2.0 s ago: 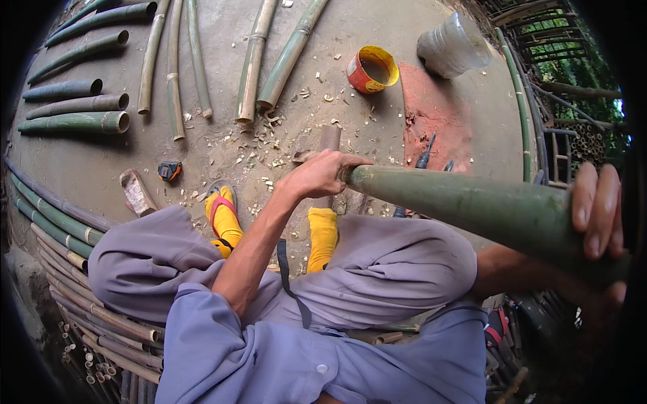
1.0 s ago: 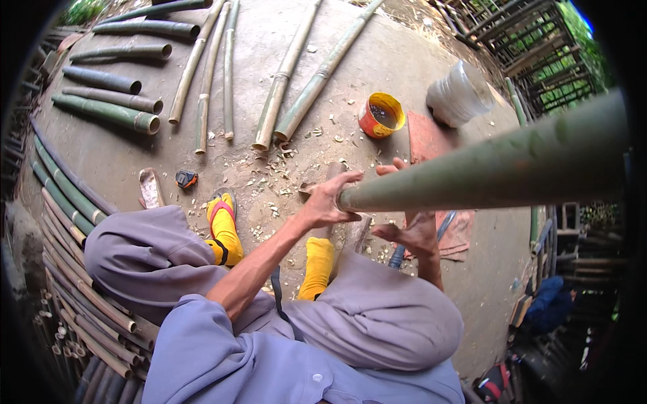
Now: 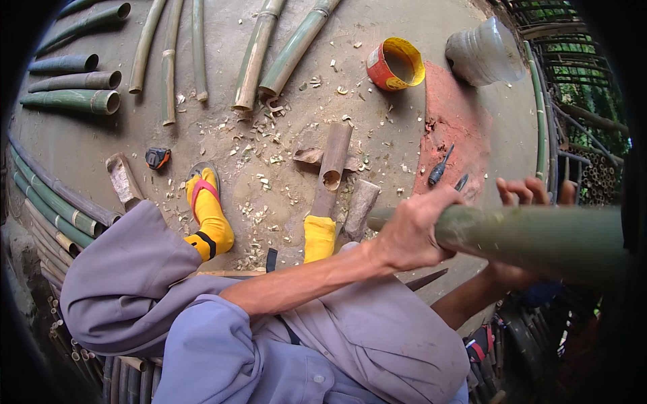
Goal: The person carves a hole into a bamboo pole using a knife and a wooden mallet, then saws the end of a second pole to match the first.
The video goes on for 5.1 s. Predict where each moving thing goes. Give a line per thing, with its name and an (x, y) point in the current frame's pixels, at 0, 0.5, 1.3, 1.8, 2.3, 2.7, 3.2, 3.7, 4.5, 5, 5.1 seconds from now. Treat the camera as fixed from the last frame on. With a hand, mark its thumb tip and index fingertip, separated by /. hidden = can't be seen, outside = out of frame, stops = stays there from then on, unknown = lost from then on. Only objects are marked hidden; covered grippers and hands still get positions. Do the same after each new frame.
long green bamboo pole: (505, 236) (233, 80) (249, 65) stops
curved knife with black handle: (407, 221) (404, 217) (427, 112) (345, 223) (335, 234) (322, 232) (373, 185) (366, 176) (277, 182) (296, 243) (302, 245)
left hand: (447, 239)/(450, 207) (242, 148)/(234, 146) (309, 150)/(303, 132) (356, 202)/(365, 213) (342, 212)/(342, 232) (330, 213)/(324, 229) (351, 178)/(366, 178) (354, 189)/(365, 192) (265, 193)/(266, 176) (301, 254)/(290, 243) (308, 254)/(298, 241)
right hand: (523, 257)/(535, 195) (391, 234)/(410, 227) (419, 129)/(427, 113) (371, 228)/(361, 207) (347, 241)/(345, 214) (325, 239)/(332, 218) (371, 184)/(365, 170) (368, 184)/(366, 180) (285, 199)/(288, 172) (306, 233)/(301, 228) (308, 236)/(306, 234)

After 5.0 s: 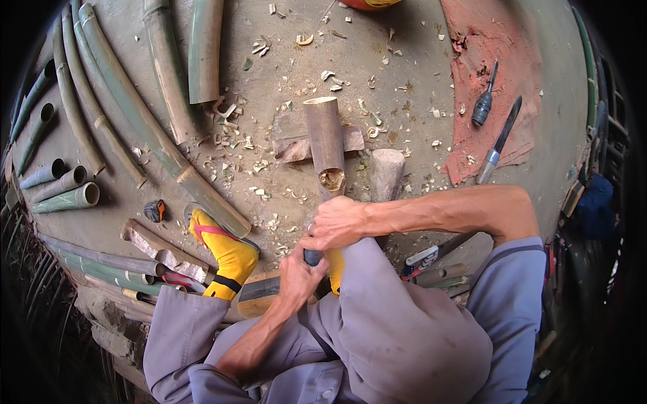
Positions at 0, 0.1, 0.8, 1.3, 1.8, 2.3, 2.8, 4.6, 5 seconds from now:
long green bamboo pole: (144, 123) (144, 123) (144, 123) (144, 123) (151, 118) (167, 154) (262, 31) outside outside
curved knife with black handle: (314, 248) (323, 247) (298, 187) (271, 217) (467, 167) (450, 195) stops
left hand: (323, 259)/(310, 245) (332, 254)/(320, 238) (265, 173)/(269, 164) (262, 230)/(251, 220) (206, 164)/(179, 164) (232, 173)/(242, 158) (331, 211)/(315, 146) (386, 275)/(396, 260) (381, 266)/(390, 253)
right hand: (320, 239)/(314, 235) (324, 240)/(322, 236) (291, 181)/(286, 161) (298, 230)/(312, 184) (453, 171)/(471, 161) (293, 246)/(291, 215) (329, 197)/(339, 163) unknown

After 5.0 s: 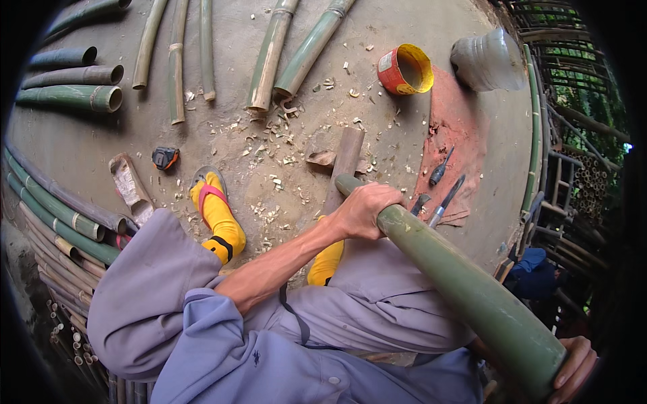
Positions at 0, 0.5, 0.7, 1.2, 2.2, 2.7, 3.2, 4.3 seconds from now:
long green bamboo pole: (465, 286) (464, 290) (480, 297) (502, 263) (432, 266) (444, 262) (462, 298) (231, 99)
curved knife with black handle: (419, 205) (419, 205) (419, 205) (419, 205) (419, 205) (419, 205) (419, 205) (409, 223)
left hand: (388, 228)/(401, 209) (389, 229)/(399, 210) (386, 229)/(402, 207) (383, 226)/(400, 192) (405, 234)/(408, 217) (409, 239)/(412, 219) (443, 287)/(459, 264) (237, 146)/(214, 134)

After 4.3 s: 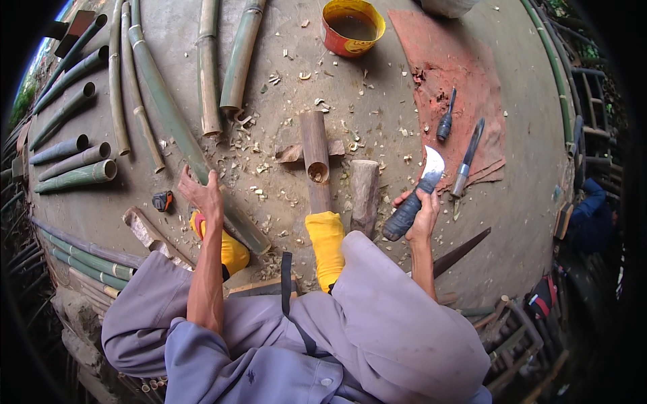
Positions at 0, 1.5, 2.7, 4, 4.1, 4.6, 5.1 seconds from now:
long green bamboo pole: (182, 136) (200, 131) stops
curved knife with black handle: (414, 197) (341, 211) (334, 204) (307, 131) (308, 129) (334, 116) (372, 130)
left hand: (216, 171)/(192, 168) (334, 187)/(329, 188) (318, 181)/(329, 186) (313, 172)/(318, 161) (314, 169)/(319, 159) (322, 168)/(324, 157) (328, 168)/(321, 157)
right hand: (418, 190)/(418, 185) (338, 207)/(338, 211) (331, 202)/(330, 202) (304, 148)/(304, 128) (303, 148)/(305, 128) (324, 141)/(327, 130) (355, 140)/(357, 141)

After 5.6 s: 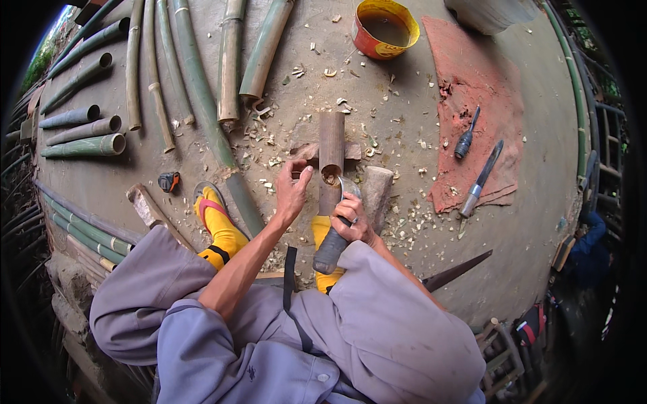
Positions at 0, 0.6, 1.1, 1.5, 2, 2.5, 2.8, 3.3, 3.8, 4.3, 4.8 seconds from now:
long green bamboo pole: (205, 116) (205, 116) (205, 116) (205, 116) (205, 116) (206, 109) (198, 111) (200, 65) (193, 49) stops
curved knife with black handle: (338, 227) (381, 171) (371, 156) (362, 158) (324, 221) (420, 194) (431, 199) stops
left hand: (311, 167)/(307, 163) (342, 169)/(336, 174) (334, 166)/(334, 174) (333, 183)/(335, 177) (313, 185)/(323, 177) (244, 188)/(216, 182) (237, 182)/(224, 180) (226, 102)/(219, 89) (282, 84)/(288, 70) (221, 78)/(231, 64) (186, 122)/(192, 106)
right hand: (334, 217)/(337, 215) (371, 171)/(380, 161) (356, 159)/(361, 151) (343, 168)/(347, 160) (319, 225)/(317, 219) (420, 198)/(419, 182) (435, 203)/(433, 192) (438, 204)/(436, 187) (358, 283)/(370, 271) (352, 298)/(368, 290) (353, 315)/(371, 307)

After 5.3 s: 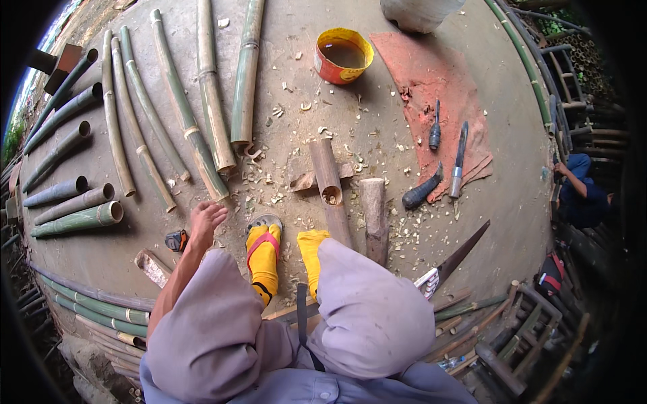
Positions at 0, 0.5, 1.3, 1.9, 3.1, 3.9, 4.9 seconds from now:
brown bamboo pole with carved hole: (337, 222) (337, 222) (501, 123) (175, 182) (175, 207) (218, 192) (275, 183)
thick green bamboo tube: (78, 221) (78, 221) (78, 221) (78, 221) (72, 273) (78, 261) (78, 261)
small wooden support block: (321, 177) (321, 177) (321, 177) (321, 177) (321, 177) hidden (306, 172)
left hand: (219, 204)/(216, 199) (256, 204)/(254, 188) (397, 186)/(394, 137) (265, 249)/(263, 228) (124, 284)/(113, 276) (213, 205)/(210, 179) (284, 200)/(282, 170)
right hand: (379, 327)/(395, 313) (377, 303)/(396, 283) (534, 274)/(611, 283) (334, 252)/(339, 225) (348, 235)/(339, 207) (354, 209)/(356, 195) (311, 198)/(322, 190)

